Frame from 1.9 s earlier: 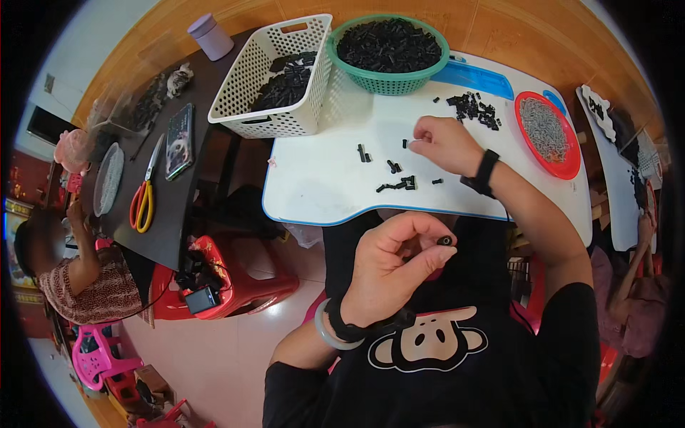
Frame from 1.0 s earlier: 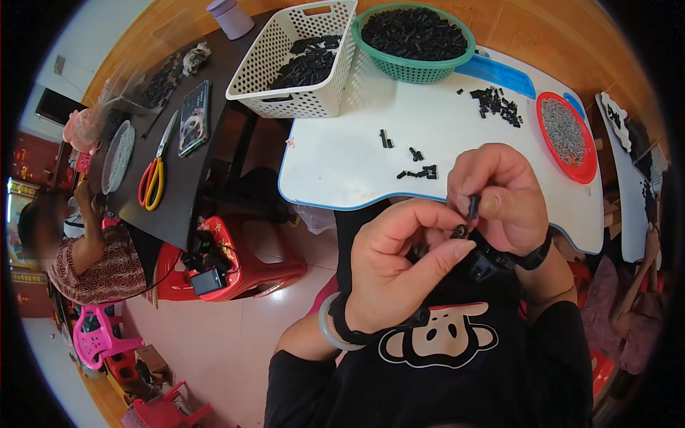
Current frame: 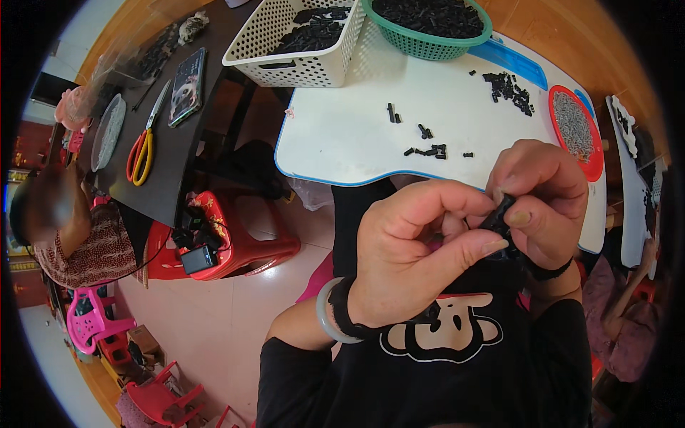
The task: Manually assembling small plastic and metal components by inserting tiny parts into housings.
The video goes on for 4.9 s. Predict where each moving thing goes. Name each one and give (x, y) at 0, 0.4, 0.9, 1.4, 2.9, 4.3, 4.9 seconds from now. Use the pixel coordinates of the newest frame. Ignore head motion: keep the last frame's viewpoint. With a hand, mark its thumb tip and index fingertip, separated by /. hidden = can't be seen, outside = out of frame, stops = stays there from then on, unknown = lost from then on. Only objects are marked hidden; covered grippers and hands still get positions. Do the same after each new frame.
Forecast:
black plastic tube housing: (491, 223) (483, 219) (482, 212) (478, 207) outside outside (311, 41)
left hand: (487, 251)/(482, 208) (484, 235)/(476, 214) (473, 233)/(474, 206) (473, 227)/(469, 199) (370, 131)/(364, 133) (371, 137)/(367, 138) (332, 121)/(304, 103)
right hand: (507, 222)/(513, 189) (493, 222)/(505, 201) (489, 219)/(499, 203) (500, 201)/(496, 189) outside outside (310, 20)/(318, 49)

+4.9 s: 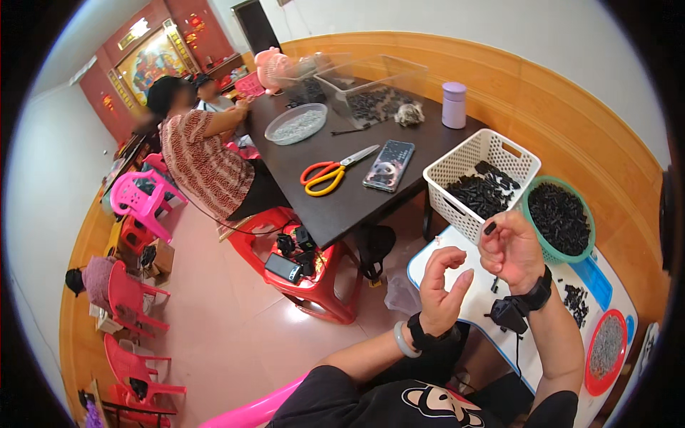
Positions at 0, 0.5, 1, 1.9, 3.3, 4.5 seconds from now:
black plastic tube housing: (490, 228) (462, 244) (487, 217) (504, 200) (491, 291) (491, 299)
left hand: (469, 275)/(463, 256) (464, 259)/(459, 242) (488, 225)/(486, 215) (473, 298)/(474, 291) (473, 308)/(473, 305) (474, 309)/(473, 304)
right hand: (497, 216)/(490, 235) (470, 231)/(469, 243) (495, 205)/(496, 222) (515, 189)/(505, 210) (496, 295)/(493, 290) (506, 316)/(504, 308)

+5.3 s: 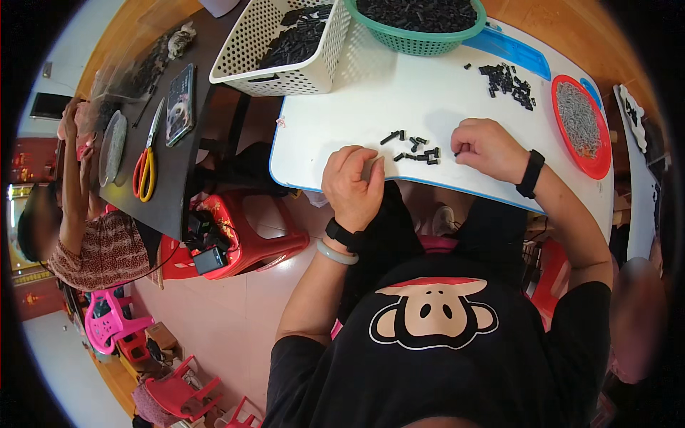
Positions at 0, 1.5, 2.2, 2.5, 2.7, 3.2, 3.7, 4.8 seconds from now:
black plastic tube housing: (414, 157) (424, 153) (467, 206) (472, 221) (469, 231) (456, 210) (435, 191) (470, 236)
left hand: (377, 162)/(372, 157) (416, 160)/(418, 151) (459, 216)/(463, 192) (464, 230)/(477, 194) (458, 245)/(487, 207) (455, 224)/(461, 205) (434, 201)/(436, 187) (465, 254)/(471, 227)
right hand: (461, 159)/(460, 151) (450, 158)/(449, 156) (479, 208)/(472, 194) (495, 211)/(488, 191) (534, 177)/(531, 162) (584, 165)/(586, 162) (574, 154)/(576, 155) (506, 230)/(505, 211)

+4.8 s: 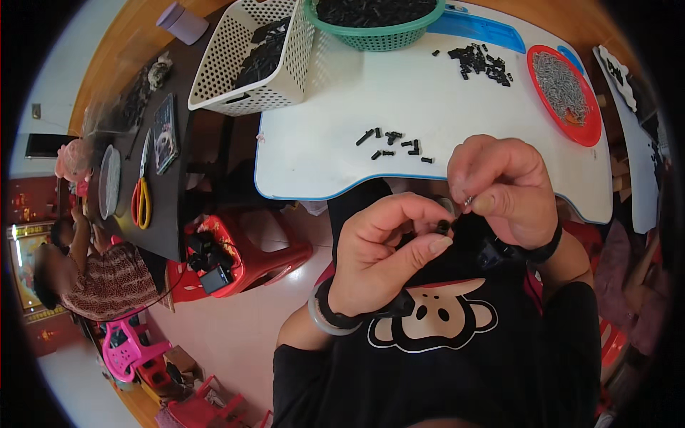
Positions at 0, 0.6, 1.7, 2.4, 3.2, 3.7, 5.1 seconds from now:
black plastic tube housing: (443, 226) (444, 227) (383, 189) (430, 229) (437, 234) (440, 240) (429, 234)
small black plastic plug: (427, 159) (427, 159) (424, 159) (450, 226) (439, 234) (441, 237) hidden
small metal spring: (468, 201) (444, 221) hidden hidden hidden hidden hidden
left hand: (441, 245)/(444, 216) (438, 249)/(439, 216) (393, 206)/(383, 182) (426, 252)/(428, 223) (430, 259)/(429, 229) (430, 263)/(432, 235) (427, 243)/(433, 230)
right hand: (479, 214)/(475, 194) (455, 243)/(443, 221) (431, 163)/(431, 156) (464, 230)/(462, 204) (449, 243)/(453, 216) (458, 241)/(455, 222) (442, 224)/(419, 225)

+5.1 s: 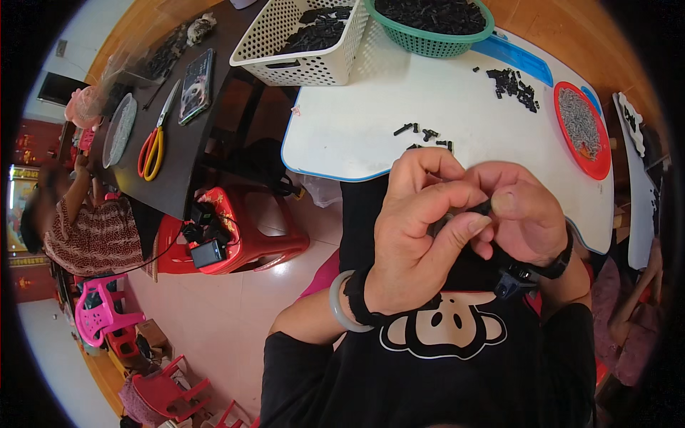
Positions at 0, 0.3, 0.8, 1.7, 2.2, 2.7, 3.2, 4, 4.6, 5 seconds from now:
black plastic tube housing: (478, 210) (474, 206) (462, 205) (377, 89) hidden hidden hidden hidden hidden hidden
short black plastic housing: (411, 147) (411, 147) (411, 147) (411, 147) (411, 147) (412, 145) (444, 154) hidden hidden hidden
left hand: (475, 218)/(484, 205) (466, 208)/(471, 192) (459, 210)/(465, 192) (378, 94)/(369, 90) (382, 99)/(372, 89) (413, 152)/(413, 144) (442, 160)/(438, 151) (445, 176)/(447, 165) (407, 146)/(406, 134) (407, 148)/(405, 130)
right hand: (492, 199)/(466, 203) (488, 199)/(466, 212) (469, 199)/(457, 201) (496, 178)/(492, 180) (491, 179)/(490, 181) (493, 182)/(490, 185) (505, 182)/(501, 183) (490, 189)/(491, 186) (575, 158)/(577, 157) (574, 153)/(575, 152)

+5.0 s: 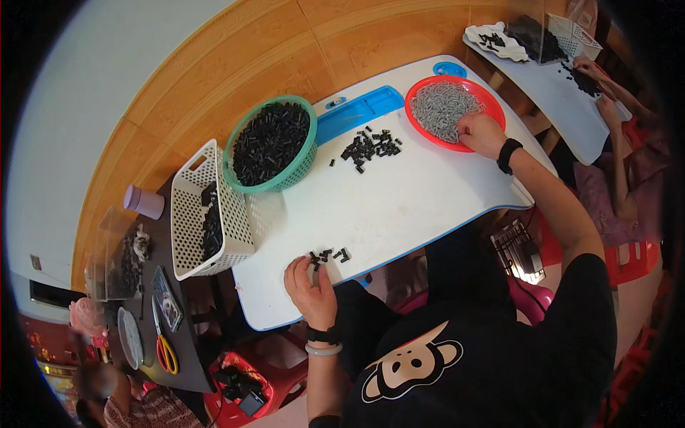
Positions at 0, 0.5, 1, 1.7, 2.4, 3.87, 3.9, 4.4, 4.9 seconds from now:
small metal spring: hidden (456, 130) (401, 260) (366, 290) hidden hidden hidden hidden hidden
left hand: (321, 270)/(309, 261) (320, 271)/(308, 262) (368, 291)/(354, 279) (367, 300)/(361, 296) (338, 263)/(337, 258) (346, 165)/(344, 158) (347, 165)/(345, 159) (350, 156)/(352, 154) (350, 171)/(340, 158)
right hand: (465, 138)/(465, 136) (460, 134)/(462, 133) (410, 262)/(413, 256) (372, 291)/(371, 293) (384, 241)/(384, 240) (383, 250)/(384, 247) stops

